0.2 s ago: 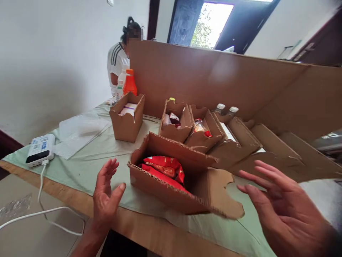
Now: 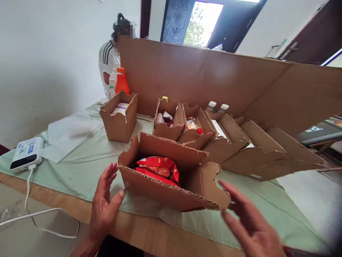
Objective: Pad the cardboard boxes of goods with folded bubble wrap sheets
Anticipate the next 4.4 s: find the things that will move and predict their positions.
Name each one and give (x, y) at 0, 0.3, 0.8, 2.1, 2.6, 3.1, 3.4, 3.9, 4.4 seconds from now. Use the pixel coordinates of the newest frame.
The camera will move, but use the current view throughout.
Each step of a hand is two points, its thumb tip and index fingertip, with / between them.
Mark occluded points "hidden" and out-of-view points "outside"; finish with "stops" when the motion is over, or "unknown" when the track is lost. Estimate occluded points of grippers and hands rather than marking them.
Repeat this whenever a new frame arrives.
cardboard box with red snack bags: (167, 176) (177, 165) (183, 157) hidden hidden (186, 151) (181, 155) stops
narrow bubble wrap sheet: (81, 131) (81, 131) (81, 131) (75, 129) (85, 126) (86, 134) (129, 196) (127, 197) (129, 213)
left hand: (122, 184)/(114, 165) (147, 177)/(142, 159) (148, 167)/(144, 157) (70, 124)/(62, 122) (81, 123)/(75, 121) (90, 142)/(93, 140) (119, 238)/(138, 223) (97, 181)/(97, 172) (100, 185)/(105, 178)
right hand: (217, 205)/(219, 183) (193, 188)/(194, 185) (195, 183)/(194, 180) unknown

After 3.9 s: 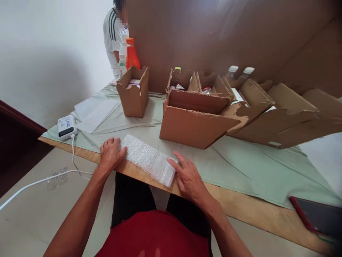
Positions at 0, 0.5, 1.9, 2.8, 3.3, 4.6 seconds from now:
narrow bubble wrap sheet: (149, 160) (153, 171) (150, 158) (150, 157) (149, 158) (150, 145)
left hand: (124, 147)/(123, 140) (128, 148)/(131, 144) (148, 156)/(152, 150) (151, 138)/(152, 132) (151, 138)/(151, 132) (143, 152)/(147, 146)
right hand: (181, 173)/(167, 160) (176, 180)/(161, 167) (168, 189)/(155, 182) (152, 177)/(145, 167) (174, 190)/(157, 184) (157, 153)/(154, 147)

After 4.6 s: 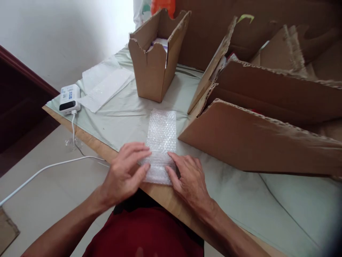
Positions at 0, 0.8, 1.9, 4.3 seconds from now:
cardboard box with red snack bags: (262, 125) (262, 125) (262, 125) (258, 140)
left hand: (148, 163)/(156, 155) (151, 167)/(156, 158) (148, 168)/(154, 154) (215, 144)/(241, 147)
right hand: (169, 163)/(166, 153) (179, 175)/(175, 166) (177, 164)/(169, 158) (279, 131)/(277, 137)

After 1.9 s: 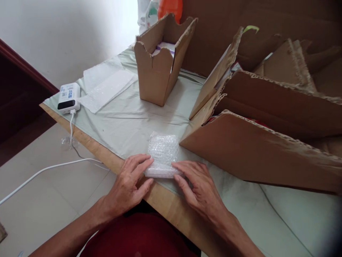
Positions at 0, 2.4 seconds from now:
cardboard box with red snack bags: (262, 137) (247, 151)
left hand: (149, 175)/(155, 161) (221, 156)/(249, 161)
right hand: (179, 173)/(171, 166) (283, 144)/(281, 149)

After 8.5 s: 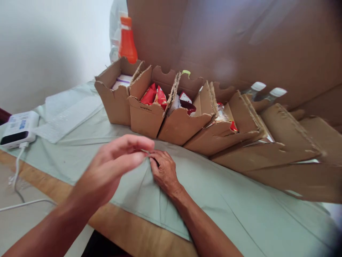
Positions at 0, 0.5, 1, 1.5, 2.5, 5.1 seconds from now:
cardboard box with white and purple packs: (119, 91) (119, 91) (119, 91) (119, 91) (141, 169) (211, 154)
wide bubble wrap sheet: (68, 118) (68, 118) (68, 118) (68, 118) (68, 118) (69, 110)
right hand: (151, 159)/(146, 157) (152, 159)/(146, 158) (163, 138)/(162, 132) (122, 101)/(119, 79) (187, 209)/(188, 178) unknown

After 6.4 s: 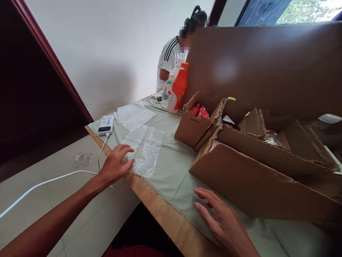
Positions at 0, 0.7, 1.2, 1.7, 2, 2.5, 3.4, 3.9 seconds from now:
wide bubble wrap sheet: (140, 151) (135, 147) (180, 174) outside outside (199, 234) (236, 230) (226, 232)
left hand: (132, 159)/(134, 155) (135, 173)/(139, 175) (141, 196)/(148, 180) (164, 217)/(172, 206) (164, 225)/(174, 211) (155, 226)/(166, 233) (178, 198)/(188, 188) (189, 209)/(190, 211)
right hand: (196, 201)/(191, 193) (155, 137)/(157, 136) (189, 188)/(190, 175) outside outside outside outside outside

